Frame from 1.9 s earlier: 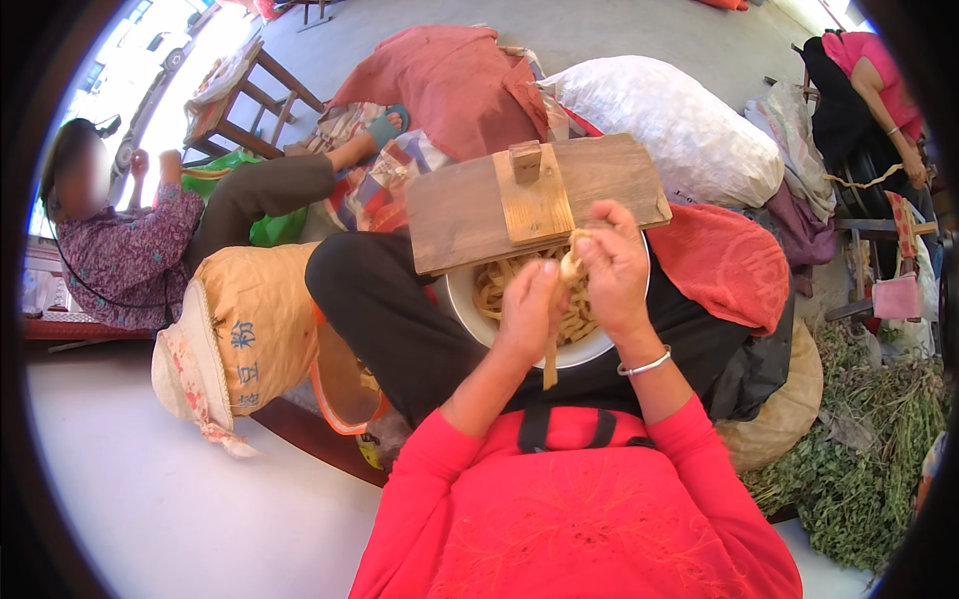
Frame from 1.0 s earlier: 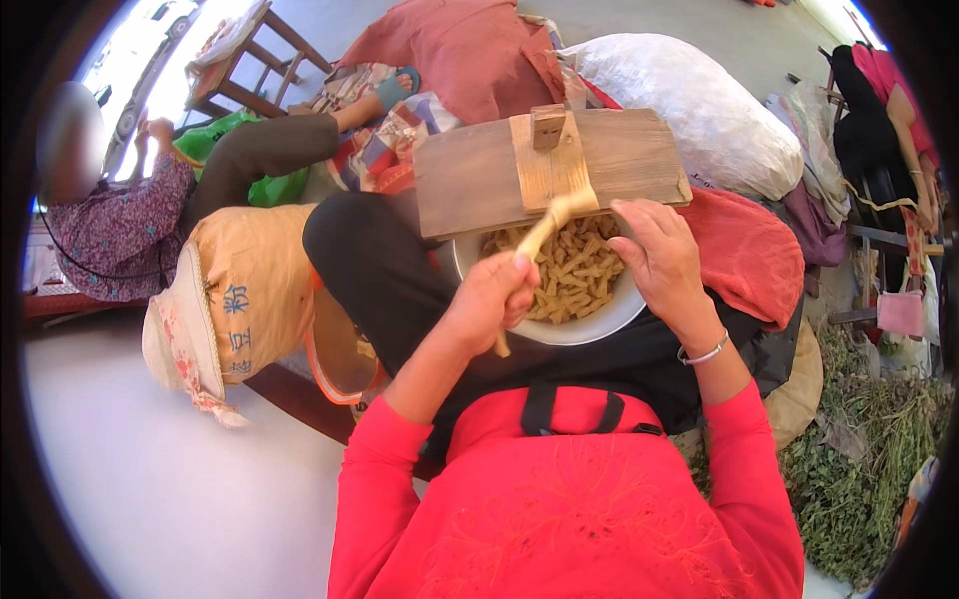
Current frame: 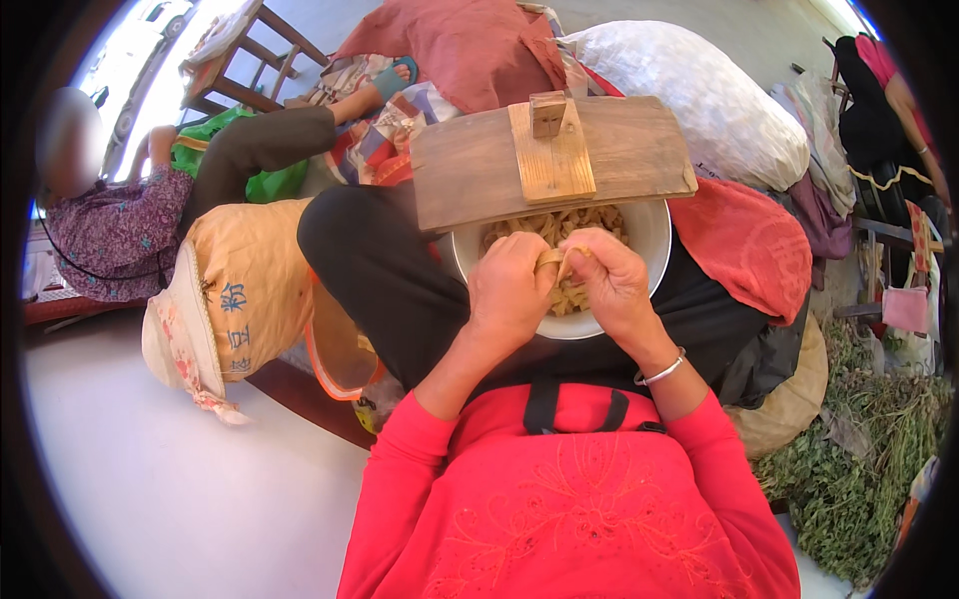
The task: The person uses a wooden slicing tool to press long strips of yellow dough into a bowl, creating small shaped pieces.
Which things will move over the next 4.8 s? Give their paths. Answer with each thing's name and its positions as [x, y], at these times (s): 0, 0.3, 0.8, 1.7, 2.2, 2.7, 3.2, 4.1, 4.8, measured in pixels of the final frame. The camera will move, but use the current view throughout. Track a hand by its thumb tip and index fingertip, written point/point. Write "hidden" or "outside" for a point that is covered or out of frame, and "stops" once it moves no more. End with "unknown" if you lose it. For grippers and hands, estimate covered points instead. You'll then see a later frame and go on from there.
yellow dough strip: [553, 262] [572, 242] [560, 246] [558, 243] [559, 245] [565, 267] [539, 266] [564, 196] [528, 191]
left hand: [549, 258]/[545, 254] [570, 251]/[563, 245] [561, 258]/[560, 245] [546, 249]/[549, 233] [541, 251]/[537, 238] [559, 263]/[552, 275] [508, 278]/[505, 278] [539, 202]/[547, 205] [515, 200]/[518, 194]
right hand: [570, 259]/[566, 250] [590, 222]/[583, 215] [571, 238]/[560, 244] [561, 256]/[554, 241] [574, 252]/[556, 234] [580, 266]/[576, 255] [599, 271]/[599, 264] [595, 196]/[590, 194] [599, 195]/[600, 189]

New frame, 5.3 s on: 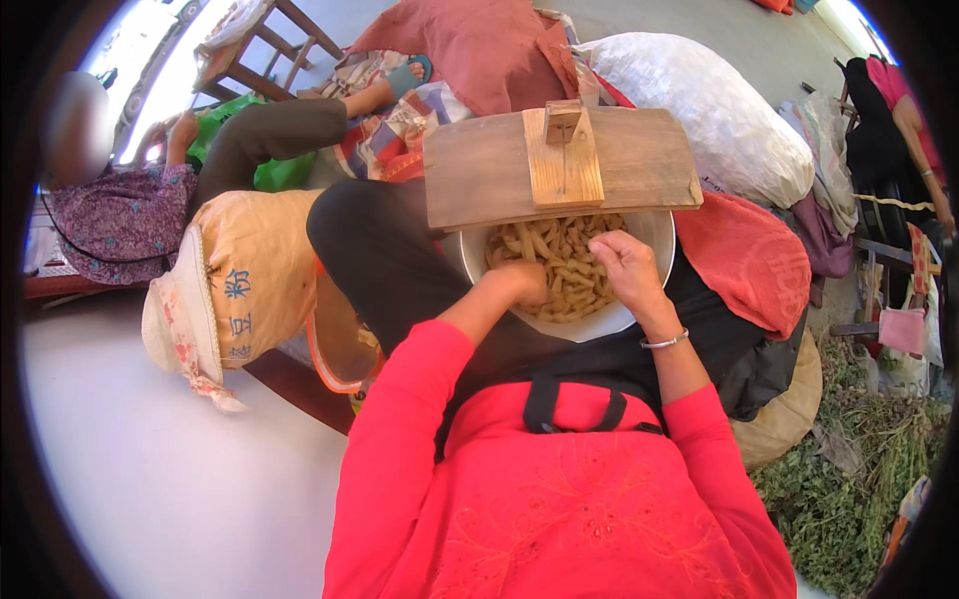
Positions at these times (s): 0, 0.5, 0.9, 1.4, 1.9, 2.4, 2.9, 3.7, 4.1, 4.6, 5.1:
long yellow dough strip: hidden [469, 476] [474, 319] [628, 330] [636, 300] [625, 263] [616, 299] [637, 219] [612, 244] [604, 235] [577, 258]
left hand: [544, 296]/[531, 293] [328, 539]/[374, 509] [323, 278]/[325, 284] [627, 352]/[644, 321] [600, 316]/[596, 310] [601, 286]/[594, 298] [606, 306]/[597, 318] [630, 240]/[648, 223] [588, 249]/[598, 233] [601, 242]/[597, 227] [548, 268]/[544, 263]
right hand: [594, 246]/[594, 245] [547, 426]/[533, 397] [662, 355]/[683, 353] [645, 346]/[663, 343] [670, 260]/[666, 273] [649, 265]/[665, 227] [627, 303]/[637, 303] [631, 208]/[622, 188] [604, 239]/[594, 241] [592, 248]/[590, 239] [601, 251]/[602, 233]

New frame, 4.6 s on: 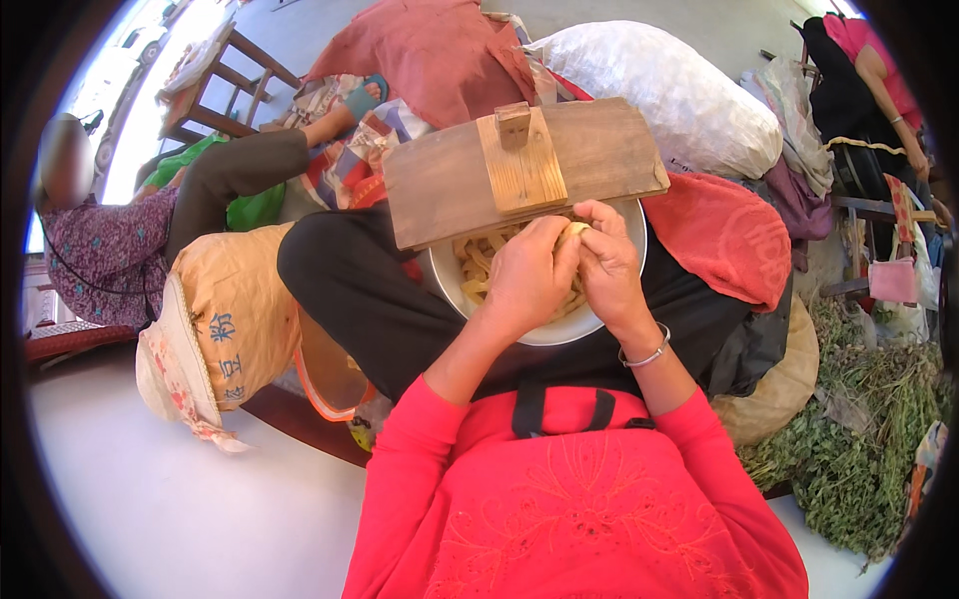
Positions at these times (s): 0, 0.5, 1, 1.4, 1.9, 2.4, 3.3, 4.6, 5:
long yellow dough strip: [574, 232] [550, 259] [562, 265] [556, 251] [528, 182] [514, 202] [575, 198] [551, 287] [565, 238]
left hand: [571, 240]/[566, 225] [522, 273]/[517, 268] [523, 263]/[519, 257] [539, 253]/[534, 248] [496, 183]/[500, 186] [494, 200]/[495, 201] [583, 232]/[595, 203] [542, 274]/[553, 273] [550, 250]/[542, 217]
right hand: [564, 247]/[561, 238] [573, 249]/[572, 231] [592, 271]/[603, 266] [573, 238]/[565, 240] [561, 175]/[561, 178] [542, 201]/[546, 194] [580, 197]/[568, 165] [609, 193]/[612, 199] [579, 248]/[571, 253]

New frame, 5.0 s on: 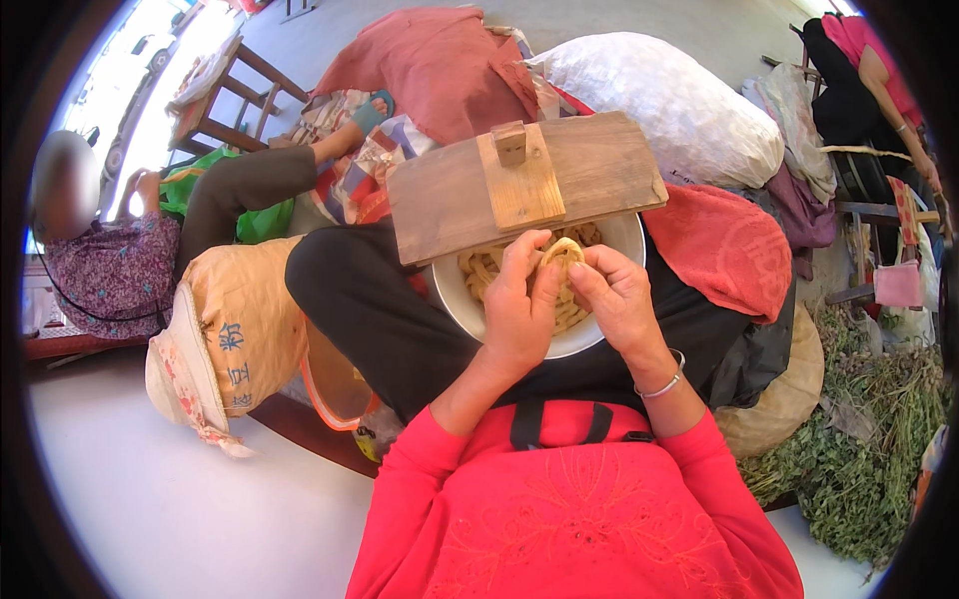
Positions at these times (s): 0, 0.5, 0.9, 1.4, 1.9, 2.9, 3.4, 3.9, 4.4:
long yellow dough strip: [562, 255] [566, 271] [534, 400] [522, 373] [576, 257] [530, 200] [502, 218] [541, 330] [574, 229]
left hand: [548, 267]/[540, 234] [564, 297]/[536, 219] outside [546, 526]/[568, 499] [536, 273]/[539, 259] [500, 205]/[502, 204] [496, 211]/[491, 211] [532, 240]/[541, 250] [576, 258]/[582, 241]
right hand: [575, 264]/[568, 269] [596, 260]/[579, 272] [643, 567]/[605, 554] [616, 495]/[576, 432] [629, 234]/[618, 214] [560, 196]/[558, 198] [555, 213]/[559, 204] [560, 342]/[557, 350] [570, 227]/[568, 210]

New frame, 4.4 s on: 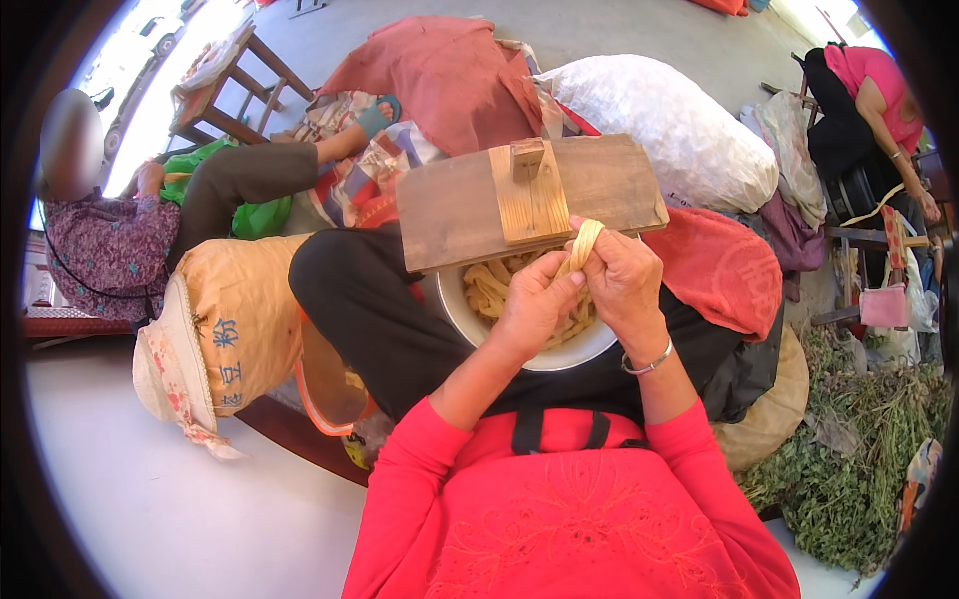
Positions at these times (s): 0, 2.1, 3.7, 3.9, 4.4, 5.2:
long yellow dough strip: [581, 247] [538, 216] [674, 294] [587, 277] [569, 289] [564, 282]
left hand: [582, 275]/[587, 258] [510, 217]/[512, 215] [649, 349]/[667, 308] [573, 292]/[580, 274] [576, 302]/[575, 270] [538, 295]/[535, 285]
right hand: [578, 245]/[577, 228] [567, 209]/[562, 212] [633, 276]/[641, 249] [583, 276]/[586, 273] [566, 289]/[558, 287] [595, 250]/[594, 221]

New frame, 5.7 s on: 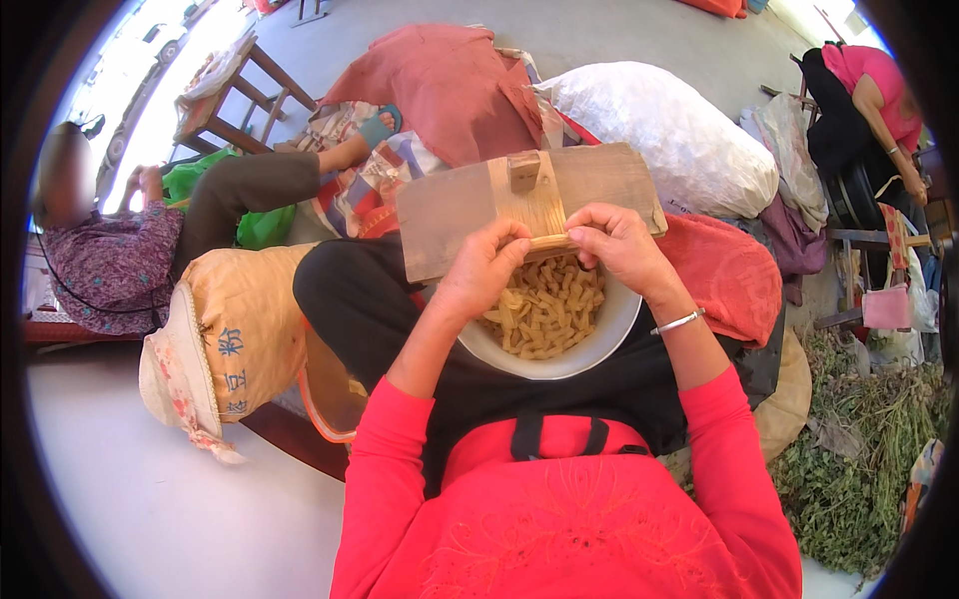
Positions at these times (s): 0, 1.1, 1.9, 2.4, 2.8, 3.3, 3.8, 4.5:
long yellow dough strip: [548, 241] [551, 319] [580, 324] [565, 304] [564, 297] [559, 296] [562, 287] [524, 223]
left hand: [527, 245]/[528, 245] [553, 281]/[552, 296] [572, 342]/[569, 338] [566, 319]/[573, 278] [555, 283]/[566, 290] [548, 302]/[547, 288] [546, 288]/[543, 291] [502, 210]/[500, 213]
right hand: [571, 233]/[568, 237] [569, 327]/[572, 334] [581, 322]/[583, 318] [563, 305]/[553, 300] [573, 278]/[574, 278] [578, 277]/[573, 272] [580, 269]/[576, 269] [554, 218]/[551, 211]

